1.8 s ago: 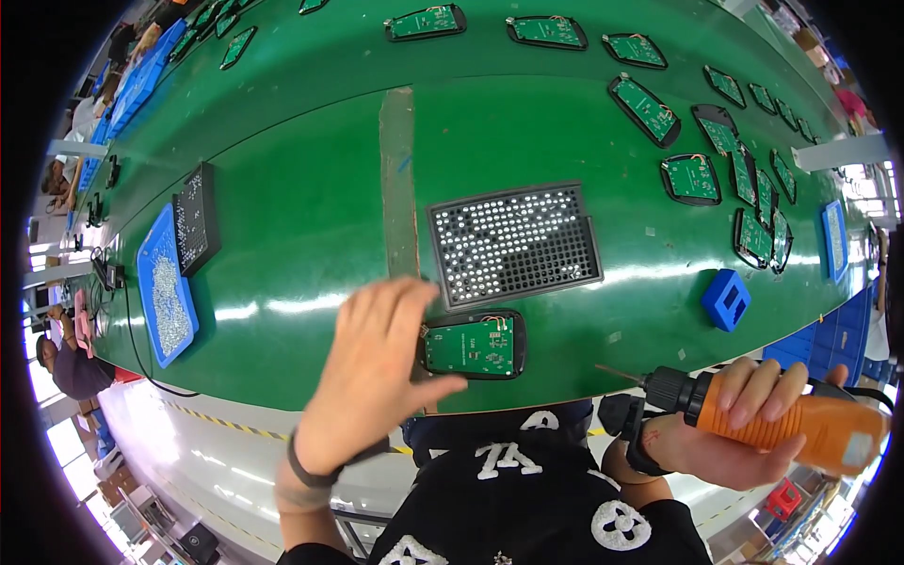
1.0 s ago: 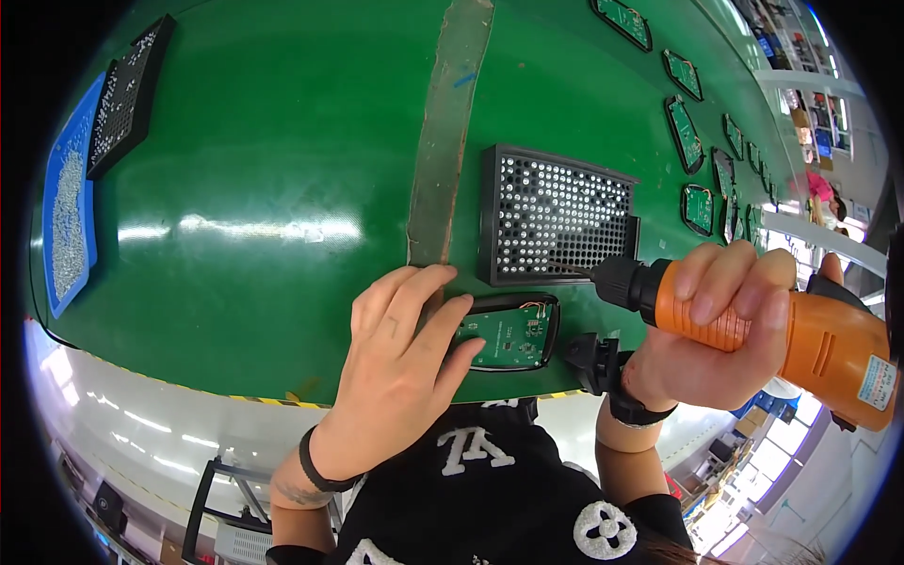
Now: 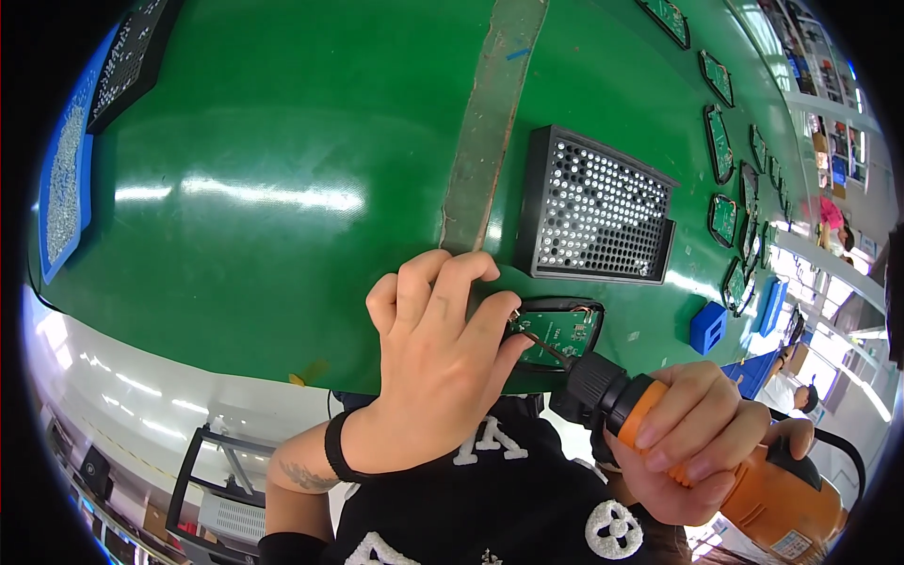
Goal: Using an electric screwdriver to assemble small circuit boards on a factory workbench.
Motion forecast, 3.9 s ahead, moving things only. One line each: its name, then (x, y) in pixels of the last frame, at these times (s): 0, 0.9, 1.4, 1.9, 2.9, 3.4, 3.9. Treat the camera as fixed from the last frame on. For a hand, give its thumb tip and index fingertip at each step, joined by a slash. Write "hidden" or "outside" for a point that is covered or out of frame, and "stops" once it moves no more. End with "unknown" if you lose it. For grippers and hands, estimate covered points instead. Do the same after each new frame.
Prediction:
orange electric screwdriver: (699, 449) (705, 439) (705, 433) (698, 434) (691, 428) (674, 431) (704, 437)
right hand: (718, 496)/(803, 428) (726, 479)/(827, 394) (729, 475)/(802, 400) (727, 477)/(802, 403) (728, 480)/(809, 408) (692, 502)/(784, 443) (742, 489)/(802, 421)

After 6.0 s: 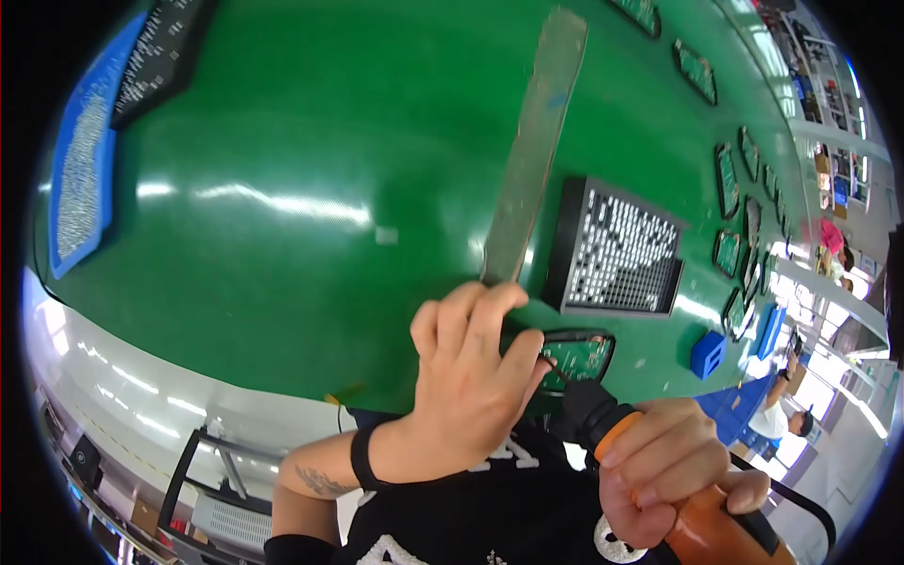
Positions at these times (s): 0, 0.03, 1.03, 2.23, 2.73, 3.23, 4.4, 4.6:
orange electric screwdriver: (671, 477) (681, 468) (780, 424) (772, 347) (767, 355) (656, 472) stops
green circuit board in black housing: hidden hidden outside (531, 342) (538, 342) stops
left hand: (533, 359)/(538, 330) (534, 356)/(540, 328) outside (512, 380)/(533, 350) (518, 382)/(539, 349) (502, 367)/(530, 346) unknown
right hand: (658, 521)/(761, 478) (660, 513)/(765, 468) (800, 439)/(829, 405) (799, 359)/(820, 316) (809, 394)/(820, 349) (677, 541)/(750, 521) (665, 542)/(743, 517) (665, 536)/(735, 515)

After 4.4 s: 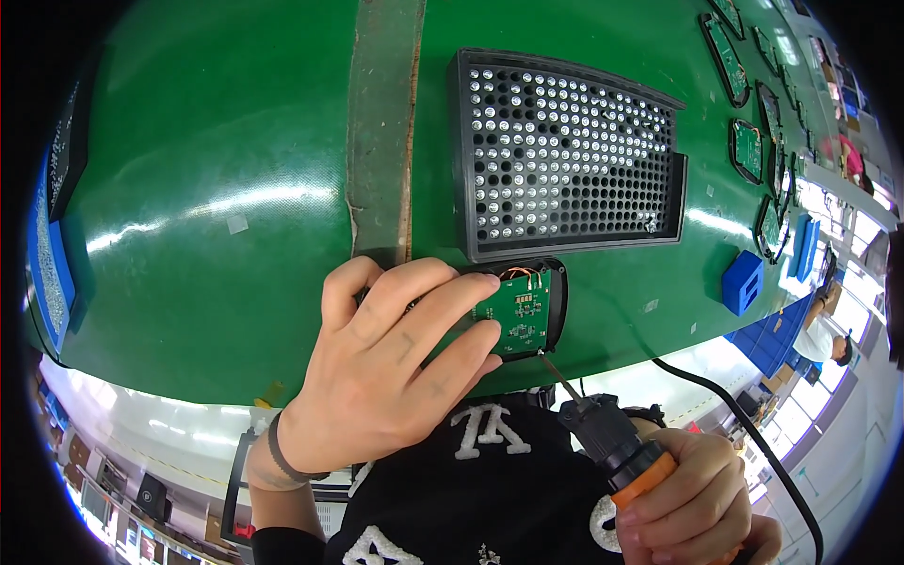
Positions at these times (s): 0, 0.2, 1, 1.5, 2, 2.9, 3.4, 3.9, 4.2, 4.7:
orange electric screwdriver: (661, 494) (664, 494) (659, 487) (800, 407) (791, 397) (662, 497) (659, 500) (661, 498) (644, 533) (848, 401)
green circuit board in black housing: (499, 313) (499, 314) (501, 314) (491, 322) (488, 324) (514, 317) (528, 317) (527, 320) (532, 315) outside

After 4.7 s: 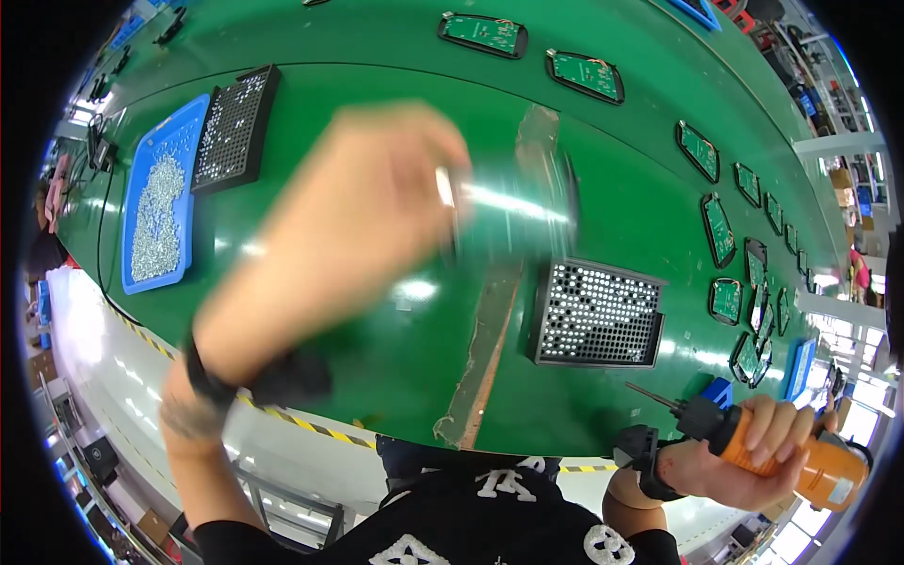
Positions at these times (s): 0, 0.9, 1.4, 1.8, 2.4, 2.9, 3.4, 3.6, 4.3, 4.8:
orange electric screwdriver: (774, 449) (743, 396) (728, 417) (650, 508) (639, 498) (669, 492) (692, 431) (691, 429) (625, 487) (620, 482)
green circuit board in black housing: (482, 34) (521, 433) (536, 390) (537, 391) (537, 393) (536, 398) (525, 392) (525, 393) (543, 403) (543, 402)
left hand: (451, 196)/(448, 172) (488, 467)/(502, 438) (520, 431)/(531, 403) (512, 424)/(523, 401) (507, 428)/(525, 407) (513, 432)/(529, 409) (487, 416)/(488, 375) (489, 415)/(488, 375) (513, 423)/(520, 389) (512, 425)/(520, 391)
right hand: (801, 459)/(825, 412) (763, 390)/(807, 344) (765, 442)/(801, 397) outside/(744, 529) (641, 557)/(725, 527) (663, 555)/(696, 510) (722, 484)/(780, 410) (717, 474)/(774, 404) (630, 555)/(735, 522) (626, 551)/(730, 507)

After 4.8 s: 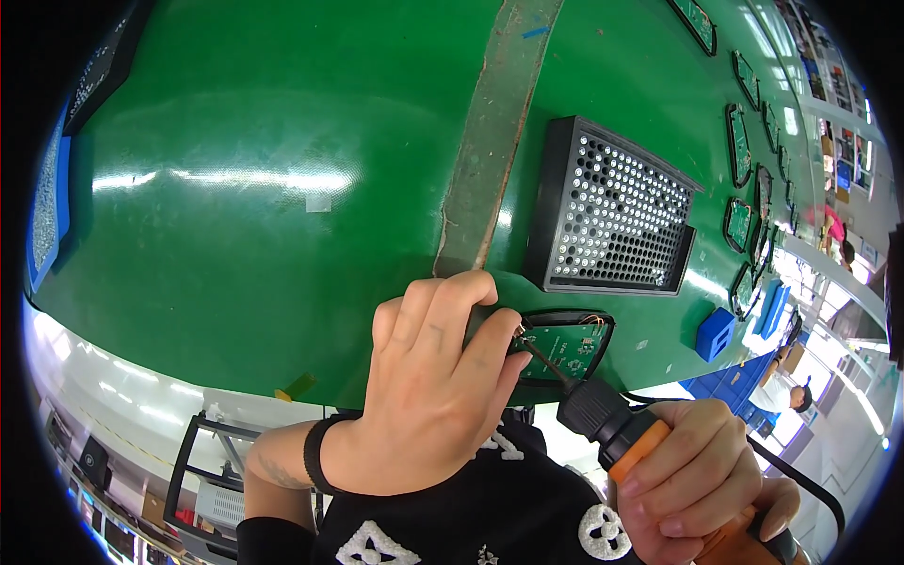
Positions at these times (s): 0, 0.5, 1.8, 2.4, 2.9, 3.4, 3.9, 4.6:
orange electric screwdriver: (671, 473) (661, 478) (814, 398) (795, 383) (680, 492) (668, 485) (667, 486) (655, 487)
green circuit board in black housing: hidden hidden outside (532, 327) (531, 329) hidden hidden (536, 331)
left hand: (501, 366)/(517, 324) (503, 366)/(518, 322) outside (513, 375)/(535, 341) (496, 369)/(532, 346) unknown
right hand: (675, 562)/(801, 520) outside/(785, 538) (824, 382)/(860, 344) (810, 377)/(858, 342) (693, 558)/(778, 531) (661, 552)/(763, 529) (662, 552)/(764, 527) (633, 552)/(733, 546)

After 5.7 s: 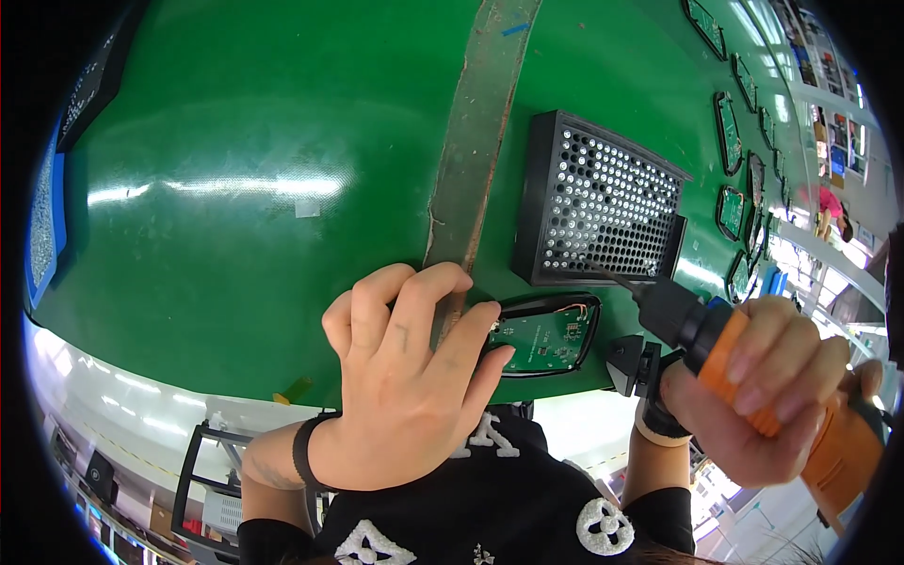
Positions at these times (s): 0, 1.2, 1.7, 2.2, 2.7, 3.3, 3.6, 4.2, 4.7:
orange electric screwdriver: (763, 381) (661, 466) (691, 495) (818, 365) (827, 360) (813, 342) (769, 458) (676, 471) (676, 466)
green circuit board in black housing: outside outside outside outside outside (520, 323) (529, 317) (531, 317) hidden
right hand: (804, 474)/(812, 442) outside/(811, 517) (647, 564)/(784, 509) (837, 359)/(860, 327) (825, 323)/(855, 288) (820, 317)/(858, 280) (767, 485)/(828, 449) (702, 525)/(688, 510) (695, 524)/(692, 514)

